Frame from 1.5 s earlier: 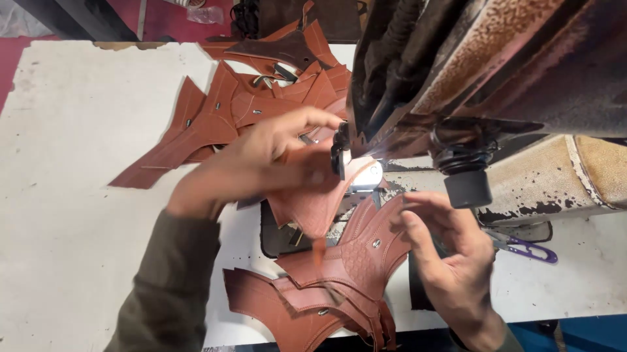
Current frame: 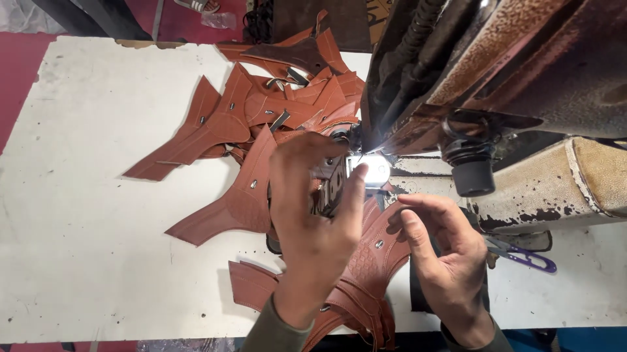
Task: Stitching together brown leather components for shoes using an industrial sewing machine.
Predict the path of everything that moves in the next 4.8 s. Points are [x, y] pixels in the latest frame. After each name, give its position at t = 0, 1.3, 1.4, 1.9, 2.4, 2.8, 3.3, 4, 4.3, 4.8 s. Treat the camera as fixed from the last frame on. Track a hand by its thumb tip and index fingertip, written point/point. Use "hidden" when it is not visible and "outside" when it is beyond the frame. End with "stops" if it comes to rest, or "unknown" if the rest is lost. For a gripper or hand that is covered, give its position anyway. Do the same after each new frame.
purple thread snips: [521, 255] [521, 255] [521, 255] [549, 268] [332, 339] [361, 321] [396, 299] [306, 154] [316, 135] [328, 137]
left hand: [362, 170]/[341, 158] [441, 307]/[480, 273] [418, 296]/[461, 270] [375, 305]/[387, 268] [364, 333]/[370, 343] [278, 292]/[279, 258] [417, 333]/[387, 291] [304, 173]/[321, 134] [314, 137]/[323, 105] [335, 134]/[341, 107]
right hand: [407, 219]/[404, 199] [398, 341]/[390, 338] [420, 346]/[414, 324] [551, 288]/[564, 278] [409, 327]/[400, 280] [430, 280]/[415, 265] [448, 279]/[427, 273] [411, 185]/[414, 162] [387, 150]/[390, 137] [375, 149]/[378, 137]

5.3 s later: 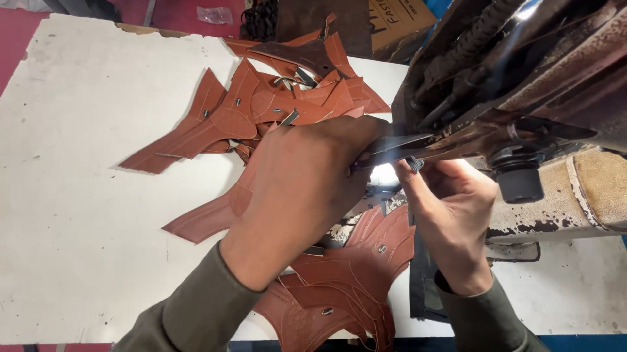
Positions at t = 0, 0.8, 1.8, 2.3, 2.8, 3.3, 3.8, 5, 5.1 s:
purple thread snips: [377, 154] [359, 165] [360, 164] [365, 175] [357, 199] [364, 249] [336, 185] [347, 198] [351, 202]
left hand: [373, 155]/[375, 144] [361, 177]/[384, 139] [354, 171]/[379, 136] [346, 171]/[377, 140] [343, 182]/[380, 138] [362, 252]/[385, 206] [357, 173]/[351, 161] [360, 172]/[360, 143] [355, 175]/[351, 137]
right hand: [400, 163]/[404, 168] [405, 172]/[411, 166] [401, 161]/[403, 152] [405, 159]/[404, 157] [373, 184]/[386, 160] [405, 218]/[407, 213] [407, 174]/[402, 159] [420, 149]/[413, 174] [429, 156]/[422, 174]

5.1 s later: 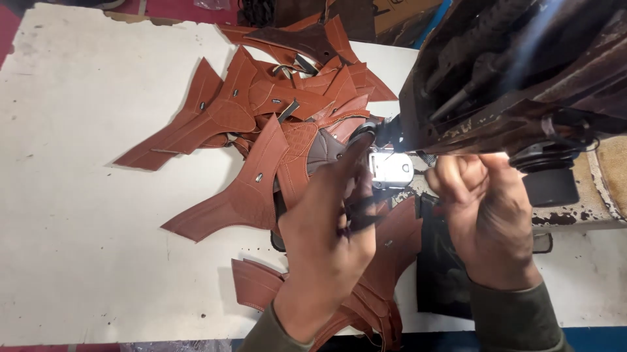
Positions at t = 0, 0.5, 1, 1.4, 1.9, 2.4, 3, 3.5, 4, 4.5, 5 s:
brown leather shoe upper piece: [249, 198] [249, 198] [258, 193] [227, 192] [357, 166] [356, 147] [357, 147] [362, 130] [346, 132] [330, 165] [369, 200]
purple thread snips: [361, 212] [384, 301] [535, 269] [537, 260] stops
left hand: [363, 178]/[358, 137] [381, 258]/[393, 228] [259, 206]/[228, 182] [219, 203]/[212, 208] [349, 178]/[336, 120] [375, 145]/[381, 132] [365, 134]/[379, 127] [368, 125]/[377, 121] [347, 146]/[355, 139] [330, 182]/[332, 171] [374, 229]/[378, 206]
right hand: [443, 154]/[435, 174] [426, 279]/[416, 270] [533, 274]/[543, 268] [499, 271]/[499, 258] [401, 193]/[400, 164] [441, 166]/[434, 163] [406, 176]/[405, 169] [397, 204]/[400, 178] [423, 196]/[397, 164] [424, 204]/[392, 163] [409, 243]/[405, 208]

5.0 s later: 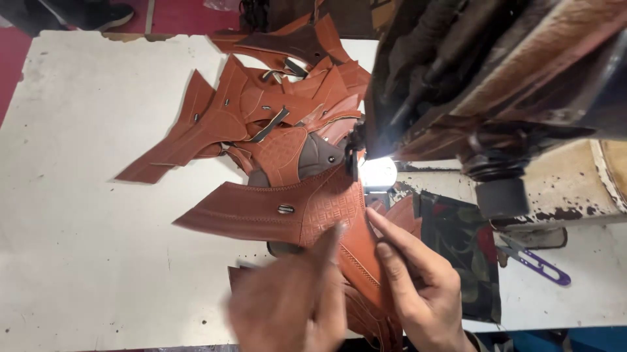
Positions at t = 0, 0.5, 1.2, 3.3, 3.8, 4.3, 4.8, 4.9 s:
brown leather shoe upper piece: [328, 210] [360, 199] [347, 166] [362, 191] [356, 287] [332, 304] [333, 316] [318, 313]
left hand: [331, 241]/[331, 217] [335, 177]/[339, 156] [319, 152]/[322, 142] [331, 191]/[319, 192] [328, 280]/[321, 270] [321, 300]/[312, 279] [325, 316]/[326, 297] outside/[328, 259]
right hand: [381, 249]/[376, 213] [358, 255]/[382, 190] [377, 200]/[378, 155] unknown

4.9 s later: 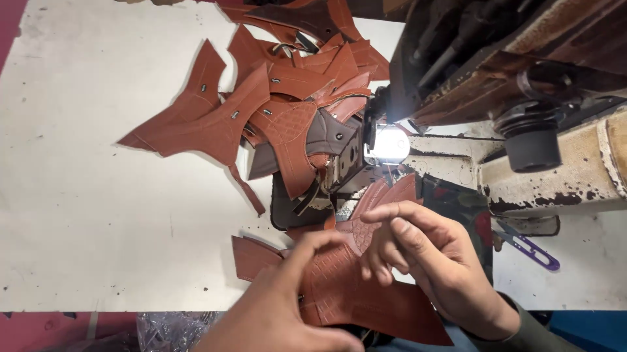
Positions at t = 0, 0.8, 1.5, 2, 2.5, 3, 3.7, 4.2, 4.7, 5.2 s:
brown leather shoe upper piece: [348, 291] [351, 279] [332, 219] stops
purple thread snips: [529, 248] [529, 248] [360, 284] [426, 227] [398, 210] [397, 203] [322, 264] [403, 309] [388, 310] [387, 322]
small metal bobbin: hidden hidden hidden [400, 152] [400, 152] [409, 152] [430, 241] [443, 296] [422, 291] [435, 330]
shiny metal bobbin cover plate: [393, 145] [393, 145] [393, 145] [486, 147] hidden hidden outside hidden hidden hidden
left hand: [354, 334]/[348, 241] [368, 314]/[337, 226] [370, 285]/[367, 256] [453, 234]/[455, 203] [443, 219]/[438, 185] [434, 206]/[433, 169] [349, 289]/[334, 229] [436, 313]/[432, 279] [419, 315]/[423, 281] [436, 344]/[425, 314]
right hand: [400, 227]/[365, 218] [545, 258]/[561, 244] [433, 177]/[416, 149] [483, 147]/[449, 138] [443, 174]/[428, 153] [419, 170]/[421, 146] outside/[596, 199] [468, 289]/[429, 285] [436, 302]/[427, 280] [455, 319]/[448, 315]

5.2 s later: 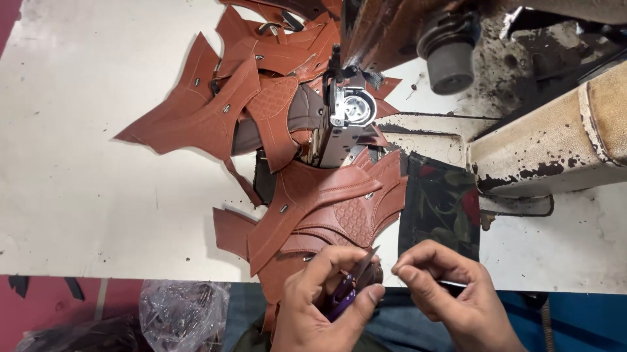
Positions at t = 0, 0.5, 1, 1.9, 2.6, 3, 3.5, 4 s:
purple thread snips: [350, 286] [370, 286] [396, 288] [410, 306] [370, 283] [359, 256] [294, 231] [362, 273]
small metal bobbin: [375, 277] [396, 275] [423, 290] [428, 267] [390, 260] [380, 254] [374, 264] [372, 249]
left hand: [374, 289]/[366, 262] [404, 291]/[393, 266] [424, 299]/[419, 276] [429, 316]/[417, 260] [391, 288]/[379, 235] [376, 250]/[374, 226] [328, 210]/[324, 187] [344, 272]/[357, 226]
right hand: [407, 276]/[403, 274] [453, 293]/[440, 294] [497, 273]/[478, 274] [431, 280]/[434, 259] [396, 276]/[396, 252] [380, 269]/[385, 249] [376, 278]/[374, 261] [385, 254]/[376, 250]

